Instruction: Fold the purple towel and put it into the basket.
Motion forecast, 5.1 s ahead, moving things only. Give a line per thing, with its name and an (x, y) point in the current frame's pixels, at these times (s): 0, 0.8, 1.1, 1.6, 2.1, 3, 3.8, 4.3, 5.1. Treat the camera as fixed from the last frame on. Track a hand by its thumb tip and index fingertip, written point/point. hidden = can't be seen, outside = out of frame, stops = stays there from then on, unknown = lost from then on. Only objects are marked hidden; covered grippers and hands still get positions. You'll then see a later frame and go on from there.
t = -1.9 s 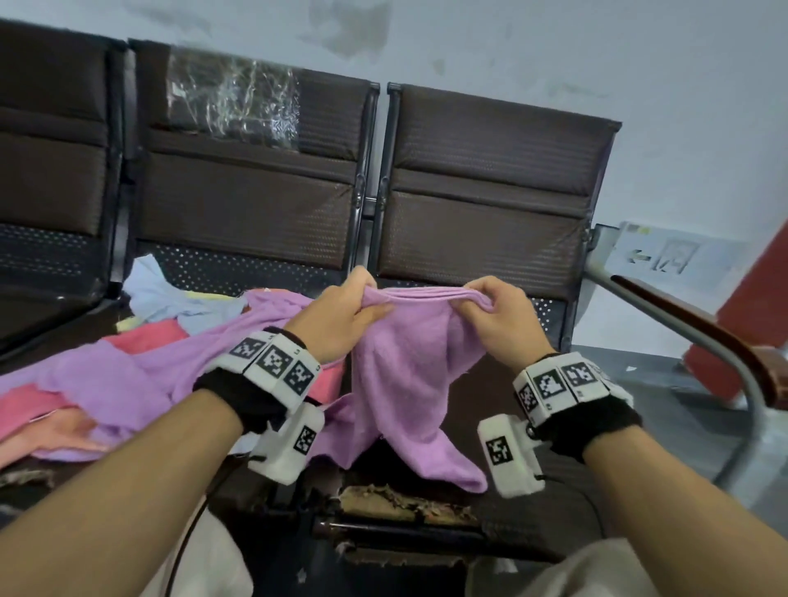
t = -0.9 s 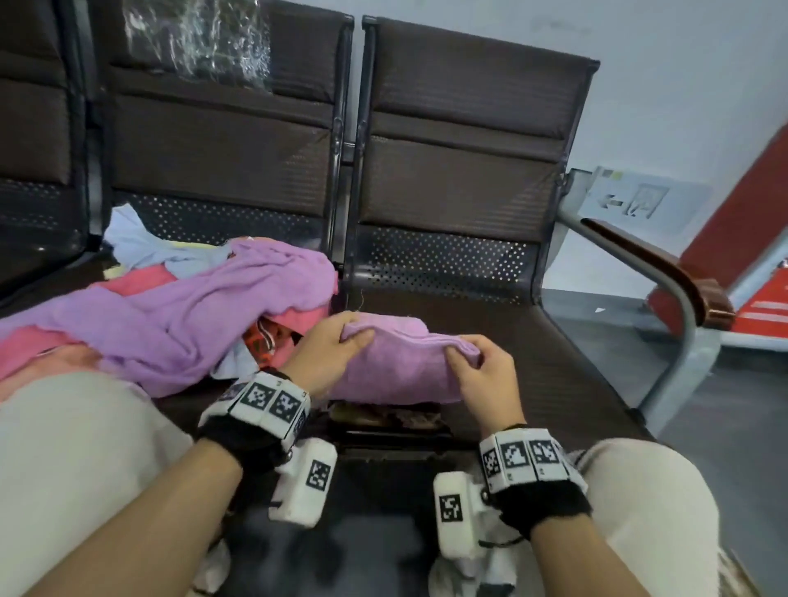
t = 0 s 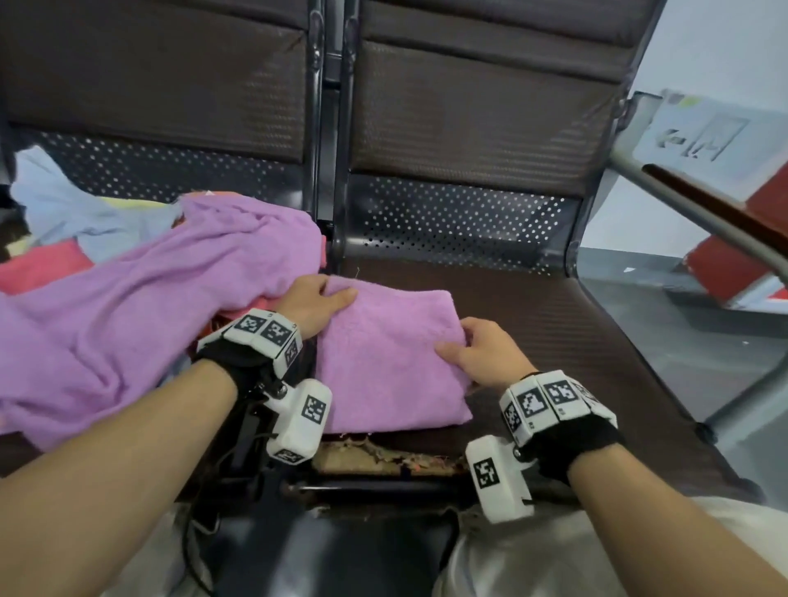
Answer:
purple towel: (390, 359) (397, 397) (424, 408) (412, 445) (387, 397) hidden outside outside outside
left hand: (353, 289)/(349, 295) (380, 434)/(385, 386) (376, 403)/(379, 396) (358, 386)/(358, 386) (353, 359)/(353, 358) (560, 351)/(538, 313) outside outside (693, 362)/(717, 358)
right hand: (437, 344)/(445, 341) (445, 420)/(425, 390) (466, 402)/(448, 383) (466, 414)/(469, 406) (435, 367)/(459, 373) (718, 290)/(784, 220) outside outside (723, 375)/(713, 382)

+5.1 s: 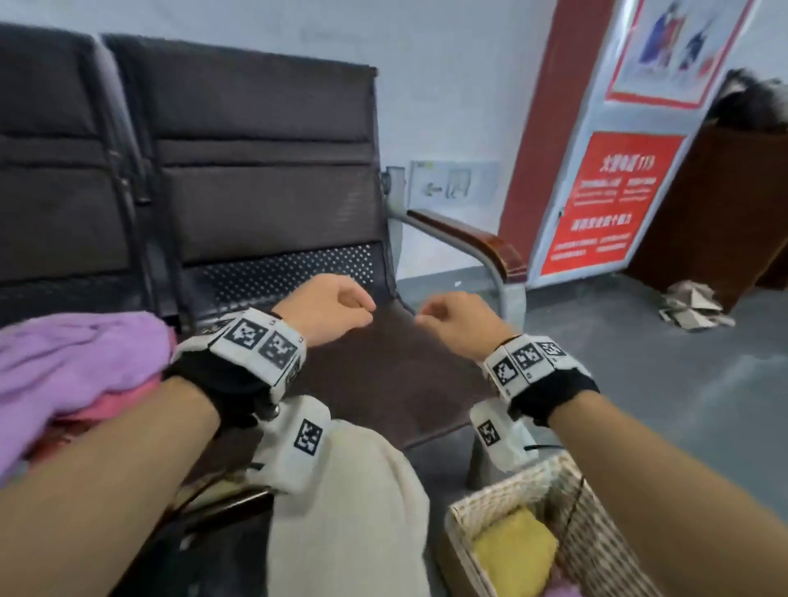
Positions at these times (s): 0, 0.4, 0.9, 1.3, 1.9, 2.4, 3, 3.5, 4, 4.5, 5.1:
purple towel: (71, 367) (71, 367) outside (13, 370) (190, 369) (231, 382) (224, 393) (183, 376) (220, 385) (239, 402) (199, 384)
left hand: (371, 314)/(377, 308) (52, 312)/(64, 300) outside outside (135, 305)/(129, 325) (178, 327)/(167, 345) (219, 331)/(216, 337) (75, 304)/(102, 304) (151, 305)/(166, 308) (204, 415)/(179, 435) (164, 302)/(175, 314)
right hand: (412, 319)/(413, 325) (155, 304)/(162, 309) (32, 430)/(39, 422) (64, 320)/(66, 318) (198, 291)/(205, 282) (254, 301)/(265, 314) (213, 293)/(241, 318) (278, 353)/(275, 357) (260, 332)/(261, 325) (305, 391)/(309, 384) (189, 317)/(180, 316)

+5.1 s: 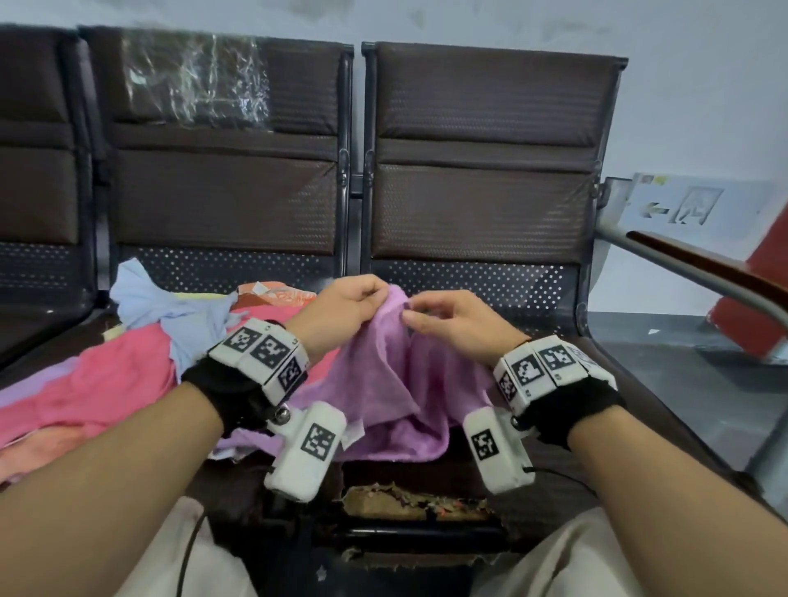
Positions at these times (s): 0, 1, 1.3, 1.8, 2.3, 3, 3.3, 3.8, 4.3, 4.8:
purple towel: (394, 388) (375, 396) (379, 394) (392, 380) (398, 393) (381, 386) (375, 397) (387, 418) (352, 405) (347, 394)
left hand: (384, 294)/(388, 308) (365, 305)/(328, 336) (350, 290)/(359, 291) (391, 298)/(395, 296) (400, 318)/(413, 303) (343, 295)/(355, 301) (348, 292)/(359, 298) (349, 314)/(375, 310) (280, 294)/(292, 287) (255, 306)/(269, 298)
right hand: (402, 315)/(393, 311) (427, 325)/(410, 290) (426, 322)/(426, 280) (422, 309)/(416, 290) (425, 325)/(417, 309) (432, 361)/(469, 374) (480, 447)/(489, 444) (487, 393)/(494, 407) (455, 384)/(481, 396) (480, 369)/(492, 379)

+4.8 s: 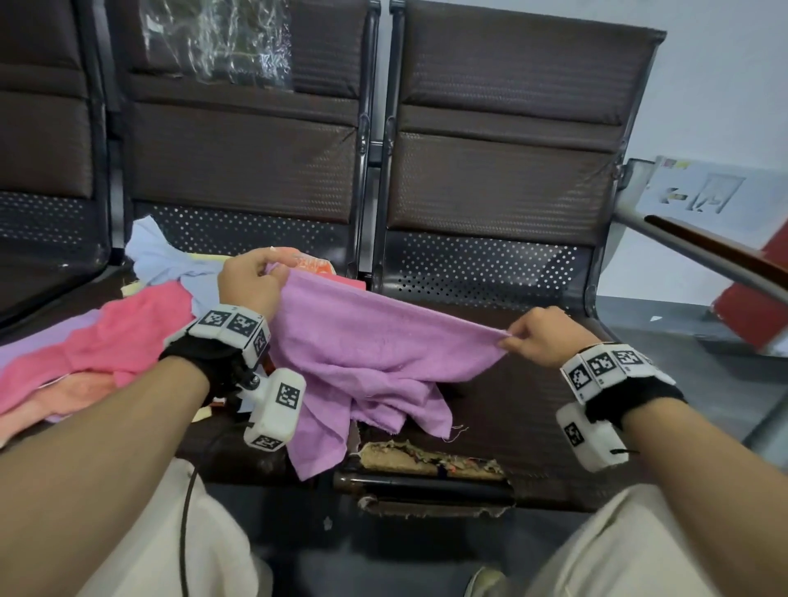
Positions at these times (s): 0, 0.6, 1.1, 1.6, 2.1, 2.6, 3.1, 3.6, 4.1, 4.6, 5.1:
purple towel: (367, 357) (378, 360) (453, 276) (433, 348) (429, 359) (423, 378) (416, 377) (419, 379) (419, 377) (406, 372) (446, 308)
left hand: (281, 267)/(295, 260) (281, 268)/(294, 261) (279, 113)/(288, 81) (319, 258)/(324, 247) (355, 263)/(363, 257) (367, 277)/(382, 283) (397, 293)/(411, 290) (409, 302)/(418, 304) (386, 287)/(401, 290) (365, 265)/(375, 277) (435, 194)/(419, 161)
right hand: (495, 341)/(506, 351) (533, 315)/(557, 309) (645, 150)/(655, 126) (567, 262)/(562, 274) (519, 268)/(518, 257) (464, 312)/(469, 306) (408, 295)/(415, 307) (408, 313)/(432, 288) (415, 328)/(433, 326) (439, 328)/(441, 324) (505, 156)/(507, 152)

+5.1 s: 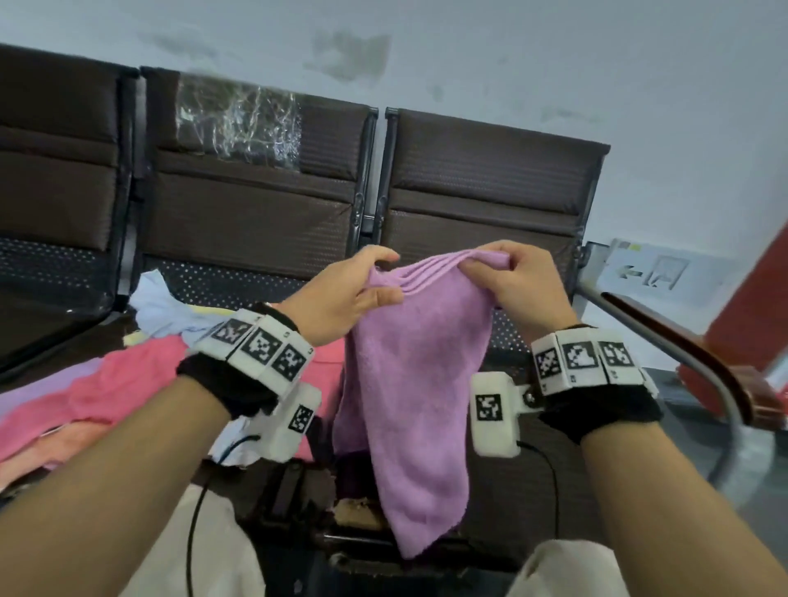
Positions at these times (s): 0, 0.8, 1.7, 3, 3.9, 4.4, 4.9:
purple towel: (412, 382) (439, 380) (419, 444) (417, 458) (412, 452) (404, 458) (502, 378)
left hand: (405, 292)/(396, 261) (405, 342)/(402, 342) (402, 395)/(397, 402) (409, 457)/(405, 449) (381, 434)/(381, 428) (373, 456)/(379, 430) (473, 394)/(465, 365)
right hand: (462, 262)/(463, 261) (491, 362)/(477, 355) (458, 434)/(457, 434) (455, 501)/(445, 473) (442, 453)/(453, 445) (428, 448)/(441, 458) (502, 359)/(492, 324)

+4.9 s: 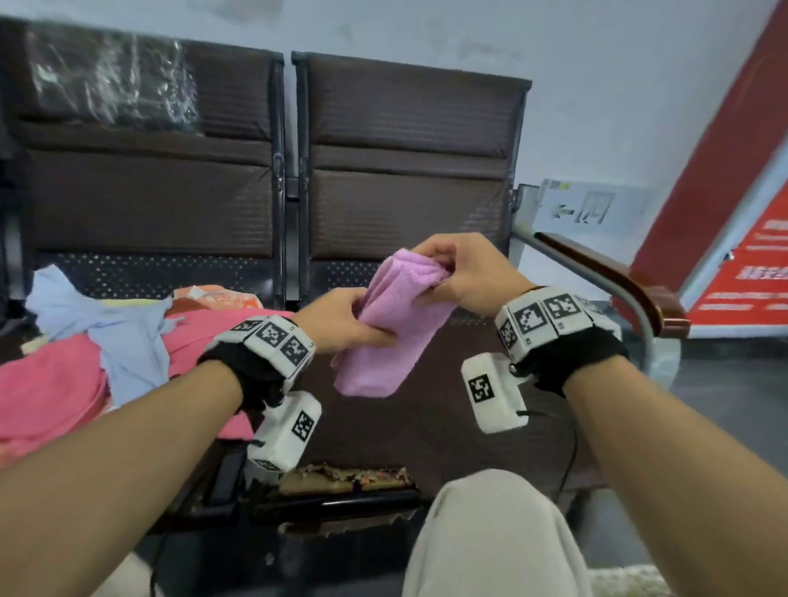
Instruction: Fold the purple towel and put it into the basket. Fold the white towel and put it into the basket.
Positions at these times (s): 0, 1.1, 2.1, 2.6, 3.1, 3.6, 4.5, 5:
purple towel: (394, 322) outside outside hidden hidden hidden hidden hidden
pale blue-white towel: (113, 335) (113, 335) (113, 335) (113, 335) (133, 350) (225, 343) (342, 369) (339, 365)
left hand: (400, 346)/(392, 319) outside (479, 392)/(485, 386) (171, 361)/(177, 353) (139, 375)/(148, 364) (201, 325)/(207, 320) (333, 323)/(321, 328) (297, 362)/(292, 360)
right hand: (422, 306)/(408, 272) outside (509, 393)/(501, 388) (211, 369)/(212, 368) (158, 387)/(175, 390) (250, 304)/(249, 308) (360, 294)/(366, 320) (377, 289)/(374, 305)

